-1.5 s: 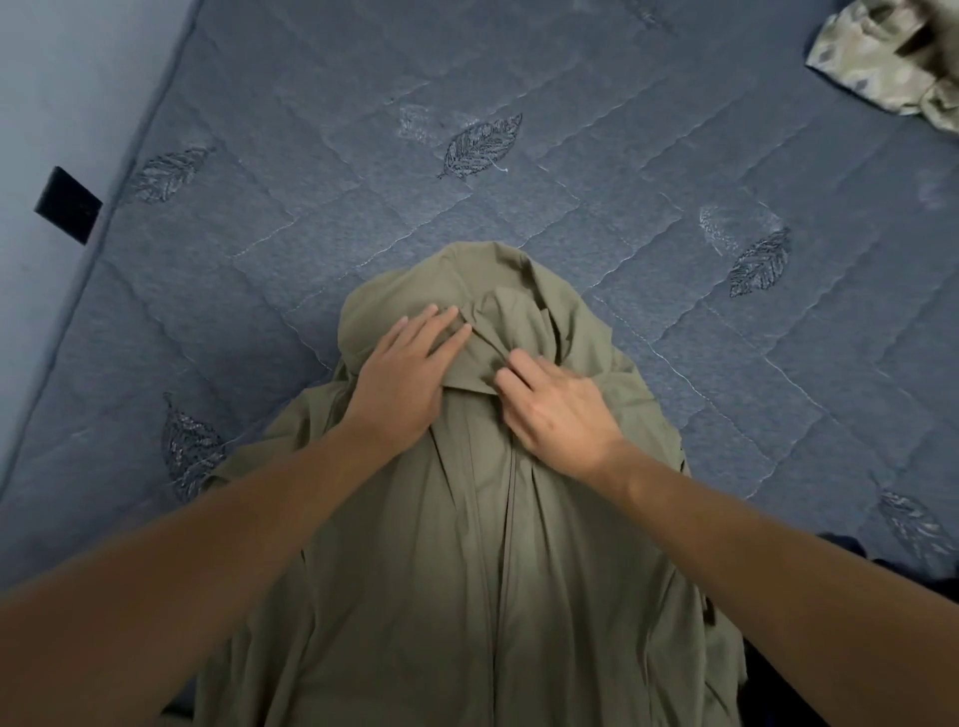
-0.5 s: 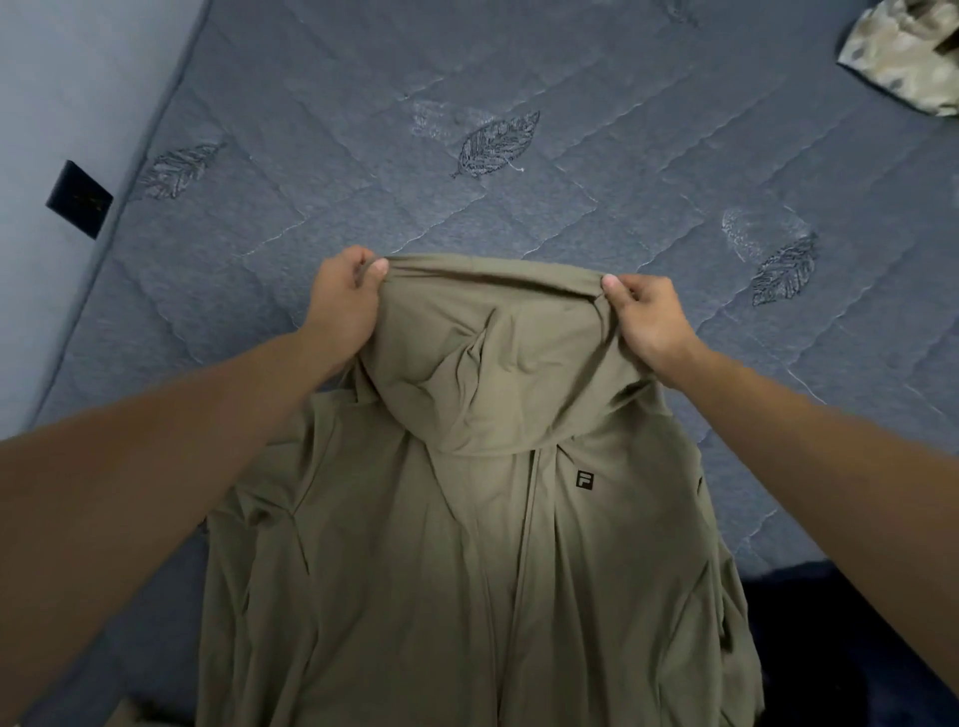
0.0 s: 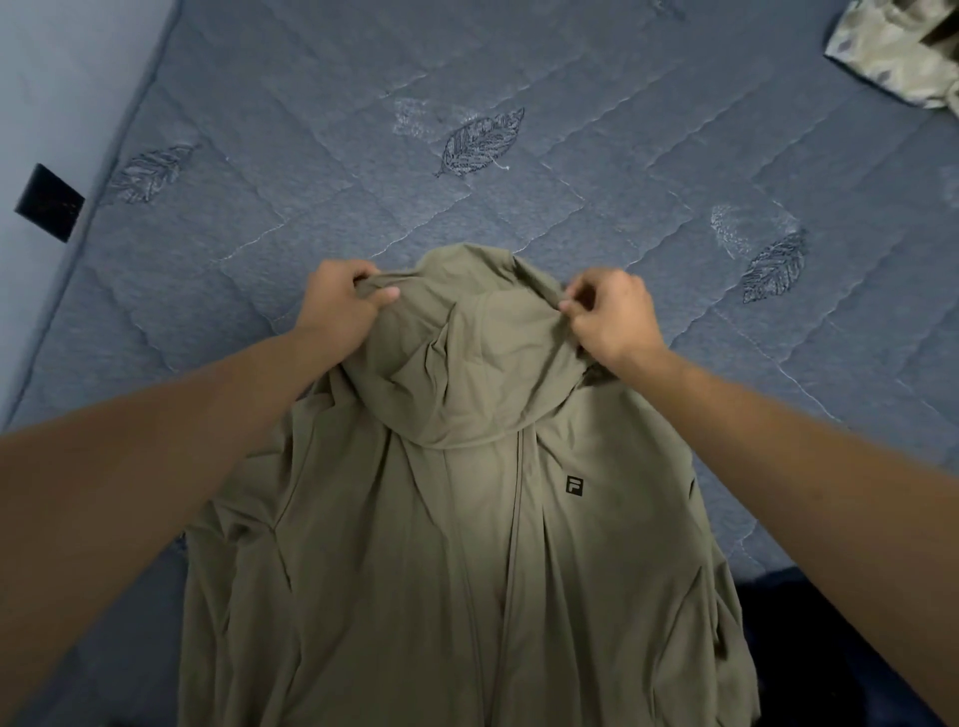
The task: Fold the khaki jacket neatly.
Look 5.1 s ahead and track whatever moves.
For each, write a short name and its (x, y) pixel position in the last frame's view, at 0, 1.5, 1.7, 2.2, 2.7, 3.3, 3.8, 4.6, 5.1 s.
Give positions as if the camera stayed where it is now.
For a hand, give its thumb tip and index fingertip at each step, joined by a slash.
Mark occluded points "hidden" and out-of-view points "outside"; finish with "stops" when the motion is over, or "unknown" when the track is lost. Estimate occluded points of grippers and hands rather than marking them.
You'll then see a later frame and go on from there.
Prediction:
khaki hooded jacket: (472, 585) (469, 635) (470, 640) (473, 677) outside outside outside outside outside
left hand: (395, 290)/(385, 294) (682, 594)/(643, 490) (654, 590)/(620, 492) (691, 658)/(649, 547) (701, 639)/(723, 532) (706, 628)/(737, 523) outside outside (841, 662)/(849, 652)
right hand: (562, 305)/(565, 305) (708, 509)/(690, 521) (701, 491)/(693, 507) (689, 546)/(685, 528) (763, 652)/(727, 605) outside outside outside (877, 559)/(863, 576)

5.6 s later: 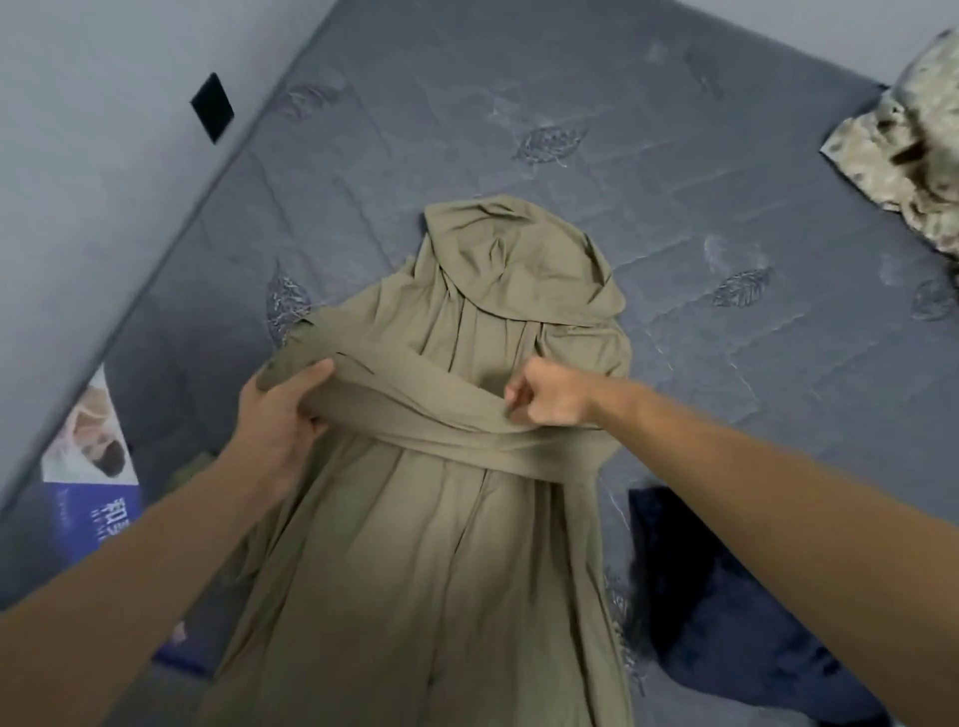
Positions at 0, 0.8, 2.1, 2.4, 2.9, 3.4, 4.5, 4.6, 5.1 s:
khaki hooded jacket: (457, 487) (443, 482) (399, 448) (386, 444) (397, 440) (385, 435) (415, 436) (417, 440) (386, 443)
left hand: (335, 366)/(328, 349) (298, 442)/(286, 424) (106, 435)/(91, 390) (17, 376)/(32, 394) outside (36, 399)/(15, 401) (42, 406)/(47, 412) (56, 431)/(54, 420) outside
right hand: (516, 414)/(518, 415) (546, 390)/(540, 365) (253, 359)/(269, 356) (178, 287)/(215, 290) (238, 313)/(244, 306) (254, 309)/(244, 297) (303, 417)/(307, 386) (316, 423)/(316, 400) (223, 348)/(226, 346)

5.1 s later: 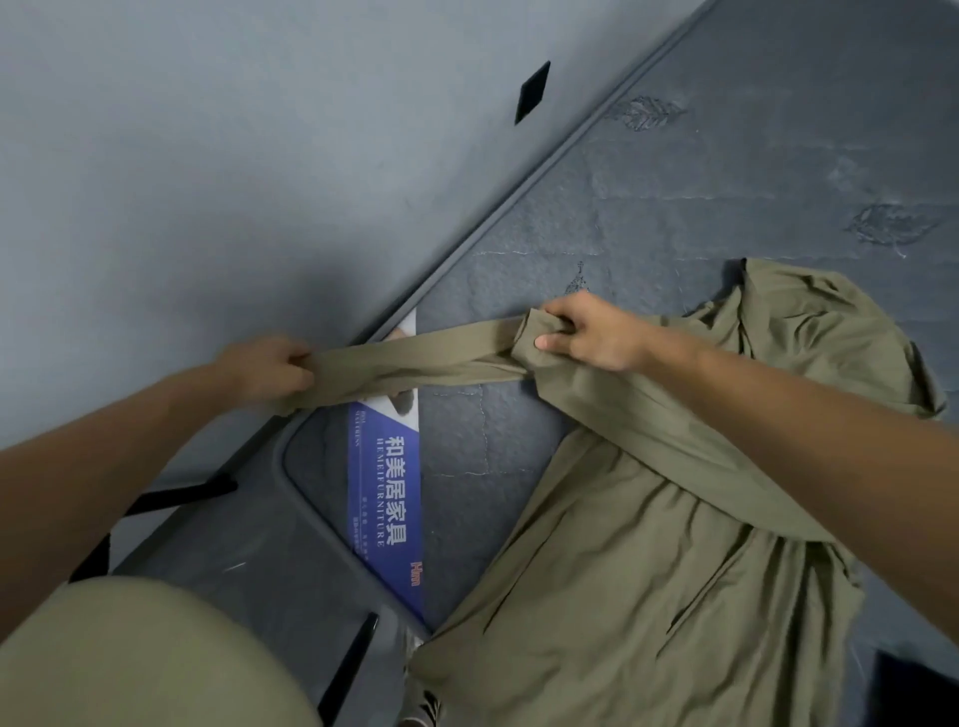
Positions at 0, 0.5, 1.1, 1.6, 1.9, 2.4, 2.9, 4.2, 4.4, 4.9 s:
khaki hooded jacket: (697, 510) (613, 512) (648, 503) (660, 500) (665, 510) (665, 513) (644, 471) (659, 469) (667, 474) (665, 465)
left hand: (307, 380)/(313, 383) (277, 351)/(278, 350) (283, 352)/(294, 341) (304, 381)/(292, 369) (500, 429)/(488, 398) (520, 390)/(510, 401) (455, 319)/(433, 335) (694, 347)/(687, 351) (716, 370)/(709, 352) (692, 330)/(684, 345)
right hand: (541, 344)/(552, 346) (283, 359)/(288, 356) (407, 389)/(406, 374) (527, 438)/(527, 414) (567, 442)/(564, 420) (729, 435)/(736, 438) (663, 343)/(681, 355) (832, 468)/(840, 354) (849, 506)/(827, 376) (851, 320)/(865, 340)

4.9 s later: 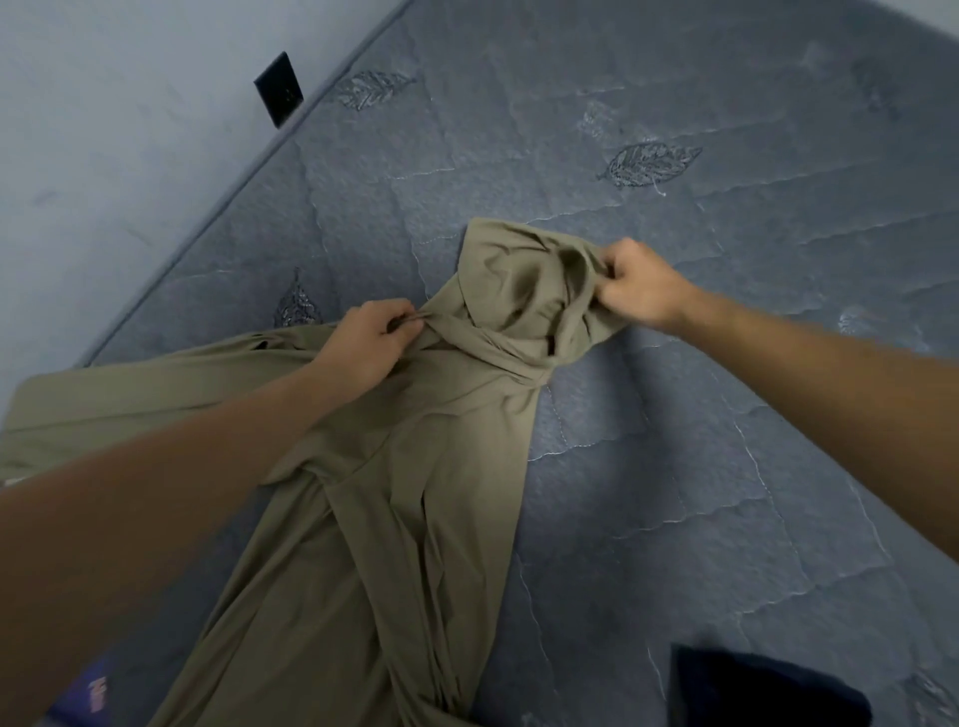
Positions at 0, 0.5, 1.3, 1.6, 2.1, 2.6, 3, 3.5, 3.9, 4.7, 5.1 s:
khaki hooded jacket: (405, 487) (405, 477) (402, 501) (395, 522) (365, 563) (302, 659) (302, 625) (312, 584) (302, 608) (377, 576) (345, 563)
left hand: (415, 323)/(410, 342) (435, 320)/(415, 322) (432, 401)/(428, 340) (393, 535)/(390, 458) outside/(323, 657) outside outside (156, 724)/outside outside (318, 473)/(313, 479) (229, 419)/(204, 436)
right hand: (585, 277)/(604, 297) (527, 231)/(537, 241) (467, 405)/(475, 343) (416, 553)/(424, 487) outside outside outside outside outside (430, 602)/(450, 614) (417, 619)/(457, 611)

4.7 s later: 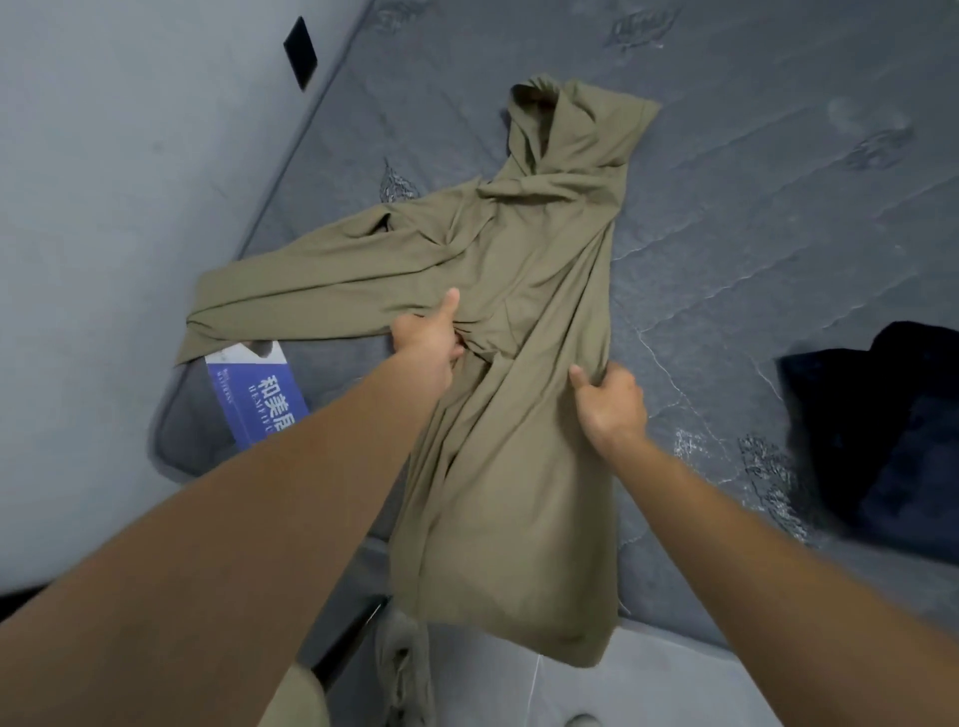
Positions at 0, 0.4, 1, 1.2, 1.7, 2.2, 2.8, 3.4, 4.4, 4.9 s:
khaki hooded jacket: (524, 367) (503, 348) (504, 330) (508, 321) (496, 316) (473, 302) (460, 290) (438, 282) (452, 268) (498, 289)
left hand: (457, 294)/(447, 314) (376, 266)/(357, 289) (458, 281)/(433, 227) (378, 252)/(362, 214) (258, 282)/(236, 271) (177, 312)/(165, 324) (163, 387)/(149, 373) (88, 351)/(95, 362) (216, 199)/(286, 246) (262, 269)/(260, 244)
right hand: (577, 366)/(590, 384) (573, 374)/(603, 358) (507, 302)/(520, 249) (448, 281)/(442, 218) (331, 285)/(318, 231) (261, 280)/(272, 265) (206, 313)/(199, 280) (228, 318)/(222, 299) (198, 221)/(257, 224) (354, 235)/(350, 237)

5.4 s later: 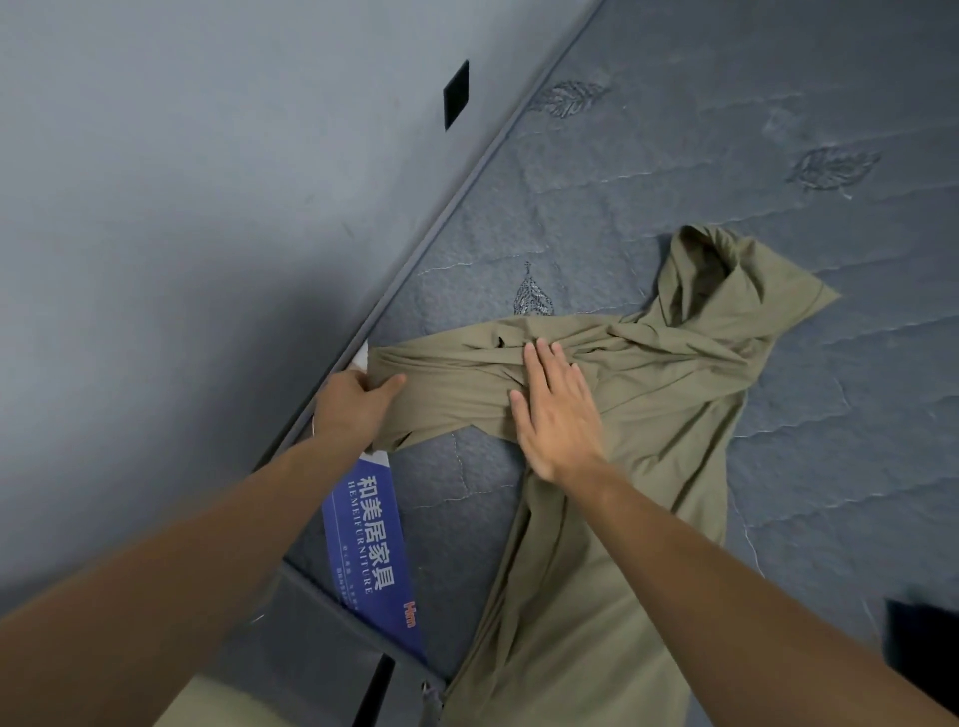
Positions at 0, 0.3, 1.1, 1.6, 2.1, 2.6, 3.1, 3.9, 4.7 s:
khaki hooded jacket: (637, 472) (632, 466) (640, 506) (623, 491) (631, 508) (634, 563) (645, 610) (658, 478) (640, 484)
left hand: (402, 374)/(383, 399) (409, 340)/(410, 350) (665, 439)/(677, 384) (623, 439)/(633, 388) (559, 606)/(529, 530) outside/(483, 709) outside (605, 629)/(622, 549) (495, 667)/(559, 624)
right hand: (520, 389)/(534, 344) (516, 389)/(541, 344) (744, 427)/(780, 393) (674, 452)/(696, 407) (653, 638)/(702, 585) outside outside (650, 617)/(671, 554) outside/(654, 662)

